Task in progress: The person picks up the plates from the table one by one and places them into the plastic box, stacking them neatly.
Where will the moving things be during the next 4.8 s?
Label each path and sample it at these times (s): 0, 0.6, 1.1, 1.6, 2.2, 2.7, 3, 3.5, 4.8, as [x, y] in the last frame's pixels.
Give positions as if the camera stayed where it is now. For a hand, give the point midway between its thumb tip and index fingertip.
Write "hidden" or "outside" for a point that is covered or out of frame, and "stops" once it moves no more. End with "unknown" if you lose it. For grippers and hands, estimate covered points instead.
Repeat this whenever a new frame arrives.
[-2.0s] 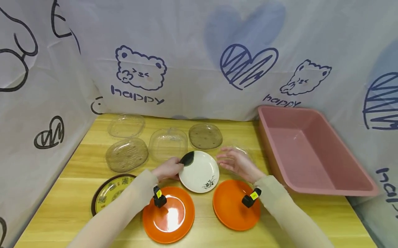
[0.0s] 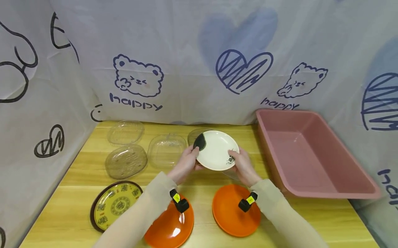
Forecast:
white plate with black pattern: [216, 150] [219, 150] [235, 144] [259, 135] [293, 132] [300, 133] [299, 136] [291, 141] hidden
left hand: [200, 145] [203, 146] [211, 142] [230, 144] [266, 161] [284, 180] [282, 180] [275, 180] [273, 181]
right hand: [226, 145] [229, 146] [244, 140] [266, 133] [297, 132] [303, 135] [300, 137] [293, 141] unknown

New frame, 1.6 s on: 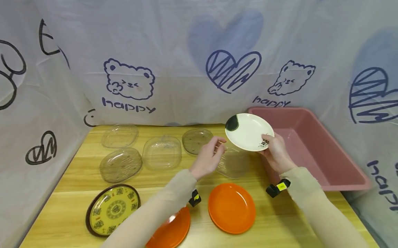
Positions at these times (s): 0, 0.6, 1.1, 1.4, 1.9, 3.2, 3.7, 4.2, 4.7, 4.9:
white plate with black pattern: [249, 132] [283, 128] [289, 129] [289, 132] [281, 137] hidden hidden [276, 152] stops
left hand: [222, 142] [258, 158] [277, 176] [275, 176] [268, 177] [266, 177] [267, 177] [263, 171] [233, 164] [223, 168]
right hand: [258, 131] [288, 128] [294, 131] [291, 134] [285, 138] unknown

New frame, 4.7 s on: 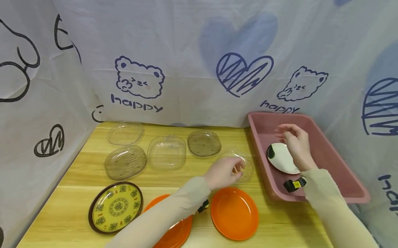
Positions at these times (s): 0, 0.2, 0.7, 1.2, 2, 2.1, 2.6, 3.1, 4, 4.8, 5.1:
orange plate: [234, 214] [234, 214] [235, 214] [232, 211] [220, 200] [220, 200] [215, 199] [212, 194] [209, 174] [217, 163] [219, 162]
left hand: [239, 168] [229, 172] [218, 187] [213, 189] [204, 184] [204, 184] [203, 180] [200, 177] [196, 161] [202, 153] [202, 154]
right hand: [276, 128] [268, 131] [250, 145] [238, 157] [228, 163] [229, 162] [229, 161] [230, 162] [229, 159] [225, 158] [226, 159]

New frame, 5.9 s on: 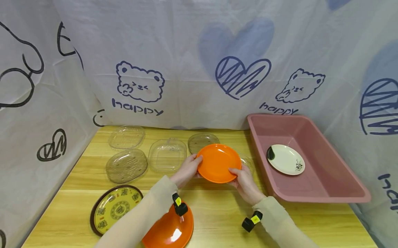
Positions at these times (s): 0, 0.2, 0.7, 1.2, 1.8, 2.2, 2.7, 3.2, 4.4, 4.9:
orange plate: [219, 163] [221, 164] [231, 160] [249, 151] [273, 140] [283, 135] [289, 136] [291, 139] [289, 153] [290, 155]
left hand: [203, 155] [201, 153] [204, 147] [217, 147] [242, 152] [261, 163] [273, 178] [273, 181] stops
right hand: [226, 161] [228, 162] [238, 158] [254, 150] [276, 139] [286, 135] [292, 136] [293, 140] [293, 152] [294, 155]

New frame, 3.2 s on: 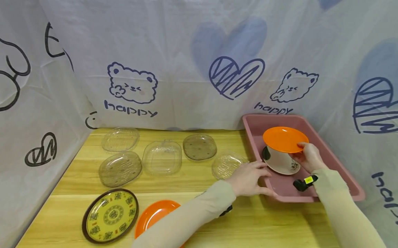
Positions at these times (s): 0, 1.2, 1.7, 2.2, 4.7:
orange plate: [285, 139] [284, 153] [285, 154] hidden [280, 158]
right hand: [288, 139] [288, 152] [289, 154] unknown

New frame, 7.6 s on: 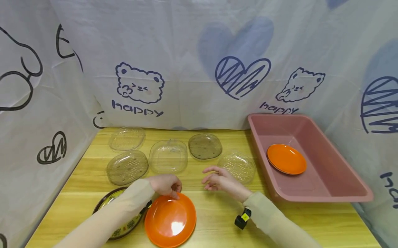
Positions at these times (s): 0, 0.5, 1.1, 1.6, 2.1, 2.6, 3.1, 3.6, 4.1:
orange plate: [170, 220] [180, 212] [186, 205] [187, 201] [189, 198] [192, 187] [197, 173] [204, 164] [210, 164]
left hand: [178, 193] [180, 187] [180, 182] [181, 180] [180, 177] [183, 169] [185, 159] [188, 153] [192, 157]
right hand: [204, 174] [208, 174] [209, 174] [211, 171] [212, 172] [216, 168] [219, 163] [221, 159] [223, 156]

